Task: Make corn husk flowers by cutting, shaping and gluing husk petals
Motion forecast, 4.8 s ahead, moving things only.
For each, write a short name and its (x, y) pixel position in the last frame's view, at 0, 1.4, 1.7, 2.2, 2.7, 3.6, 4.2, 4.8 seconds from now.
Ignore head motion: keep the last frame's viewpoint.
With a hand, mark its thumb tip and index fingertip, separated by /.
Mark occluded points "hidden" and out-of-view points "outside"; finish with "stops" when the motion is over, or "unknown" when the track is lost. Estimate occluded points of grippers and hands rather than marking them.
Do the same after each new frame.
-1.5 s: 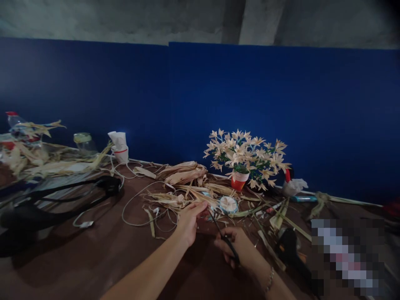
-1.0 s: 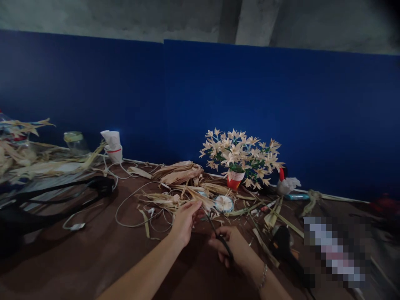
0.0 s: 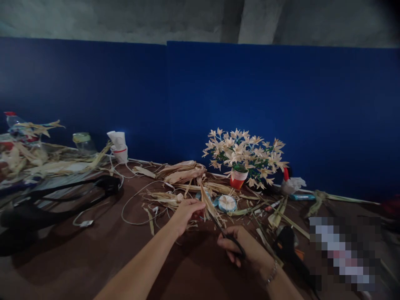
black-handled scissors: (224, 233) (228, 236) (234, 233) (242, 221) (230, 225) (240, 221) (233, 225) (233, 229)
dried corn husk strip: (207, 200) (210, 205) (206, 201) (210, 205) (215, 208) (190, 187) (192, 189) (194, 190)
left hand: (207, 204)/(205, 210) (209, 207)/(207, 213) (206, 203)/(204, 208) (213, 212)/(209, 213) (218, 215)/(213, 217) (193, 190)/(190, 192) (194, 192)/(191, 194) (194, 192)/(192, 197)
right hand: (217, 242)/(219, 245) (220, 246)/(224, 249) (228, 242)/(229, 242) (233, 222)/(235, 222) (222, 226)/(223, 217) (239, 226)/(234, 216) (234, 226)/(230, 216) (232, 233)/(227, 225)

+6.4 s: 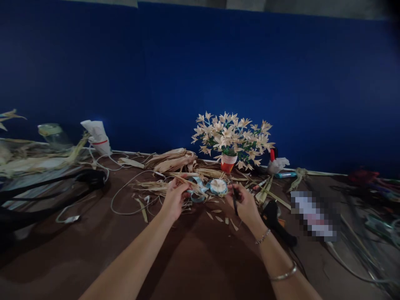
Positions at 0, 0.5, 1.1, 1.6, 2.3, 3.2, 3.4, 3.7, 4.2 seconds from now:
black-handled scissors: (234, 197) (215, 213) (215, 208) (222, 204) (229, 200) (212, 210) stops
dried corn husk strip: (186, 182) (189, 184) (195, 186) (195, 187) (204, 193) (190, 182) stops
left hand: (190, 183)/(188, 178) (192, 184)/(191, 184) (198, 187)/(197, 189) (198, 187)/(197, 187) (210, 194)/(210, 196) (196, 182)/(196, 187) stops
right hand: (226, 196)/(228, 189) (204, 215)/(205, 211) (204, 207)/(207, 211) (211, 203)/(215, 196) (216, 199)/(221, 194) (203, 214)/(205, 218) stops

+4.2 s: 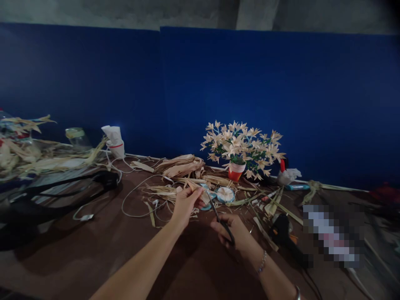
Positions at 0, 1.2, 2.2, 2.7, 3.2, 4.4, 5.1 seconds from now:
black-handled scissors: (220, 221) (223, 226) (222, 228) (222, 228) (223, 225) (221, 223) (230, 222)
left hand: (203, 188)/(203, 193) (206, 196)/(203, 202) (204, 193)/(202, 198) (204, 193)/(203, 198) (202, 190)/(203, 194) stops
right hand: (210, 222)/(213, 229) (216, 236)/(220, 239) (215, 238)/(218, 240) (215, 237)/(219, 240) (214, 234)/(218, 235) (211, 229)/(216, 230) (222, 229)/(223, 232)

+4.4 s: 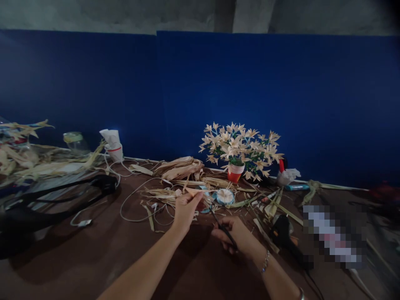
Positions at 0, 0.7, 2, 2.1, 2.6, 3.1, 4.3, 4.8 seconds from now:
black-handled scissors: (221, 226) (230, 224) (229, 229) (229, 229) (232, 230) (238, 213) (219, 223) (219, 222)
dried corn husk strip: (196, 193) (198, 194) (203, 202) (203, 202) (205, 204) (206, 196) (201, 201) (200, 197)
left hand: (203, 193)/(204, 197) (201, 192)/(202, 196) (208, 202)/(207, 206) (209, 203)/(208, 207) (212, 205)/(211, 210) (206, 195)/(208, 200) (208, 200)/(207, 204) (207, 198)/(206, 200)
right hand: (211, 232)/(216, 233) (222, 232)/(223, 235) (226, 239)/(226, 242) (226, 239)/(226, 242) (227, 240)/(230, 243) (224, 213)/(229, 206) (208, 224)/(208, 223) (207, 224)/(211, 225)

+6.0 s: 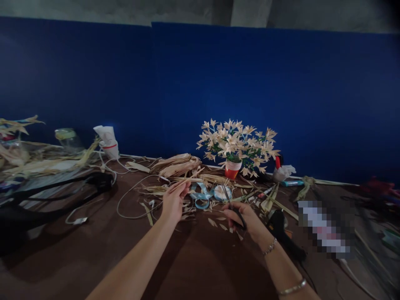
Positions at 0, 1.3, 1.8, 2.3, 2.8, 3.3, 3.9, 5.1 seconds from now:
black-handled scissors: (232, 208) (229, 208) (219, 218) (219, 217) (219, 219) (221, 221) stops
dried corn husk strip: (182, 183) (207, 200) (204, 197) (204, 197) (203, 199) (200, 202) (197, 205) (198, 200)
left hand: (187, 184)/(185, 182) (205, 194)/(204, 196) (203, 192)/(201, 193) (203, 192)/(201, 193) (203, 193)/(202, 194) (202, 196)/(202, 196) (202, 199)/(201, 202) (201, 193)/(201, 195)
right hand: (225, 210)/(224, 212) (218, 211)/(219, 207) (209, 220)/(210, 224) (209, 219)/(213, 226) (209, 221)/(213, 227) (213, 227)/(216, 232) (215, 232)/(219, 235) (213, 231)/(216, 233)

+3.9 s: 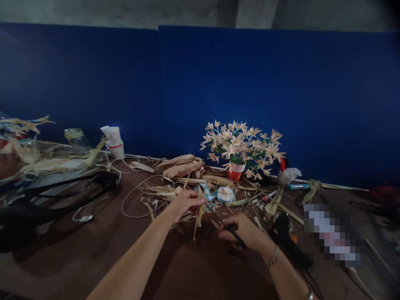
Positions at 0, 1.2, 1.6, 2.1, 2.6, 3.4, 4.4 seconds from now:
dried corn husk strip: (201, 207) (201, 201) (202, 200) (205, 201) (207, 204) (211, 207) (212, 207)
left hand: (206, 200)/(205, 203) (204, 194)/(204, 197) (205, 193)/(205, 196) (206, 194)/(205, 195) (204, 194)/(205, 194) (203, 197)/(204, 196) (204, 197)/(205, 197)
right hand: (219, 234)/(222, 237) (217, 233)/(220, 236) (216, 233)/(220, 235) (216, 230)/(218, 231) (215, 231)/(218, 230) (215, 231)/(215, 227) (216, 230)/(213, 227)

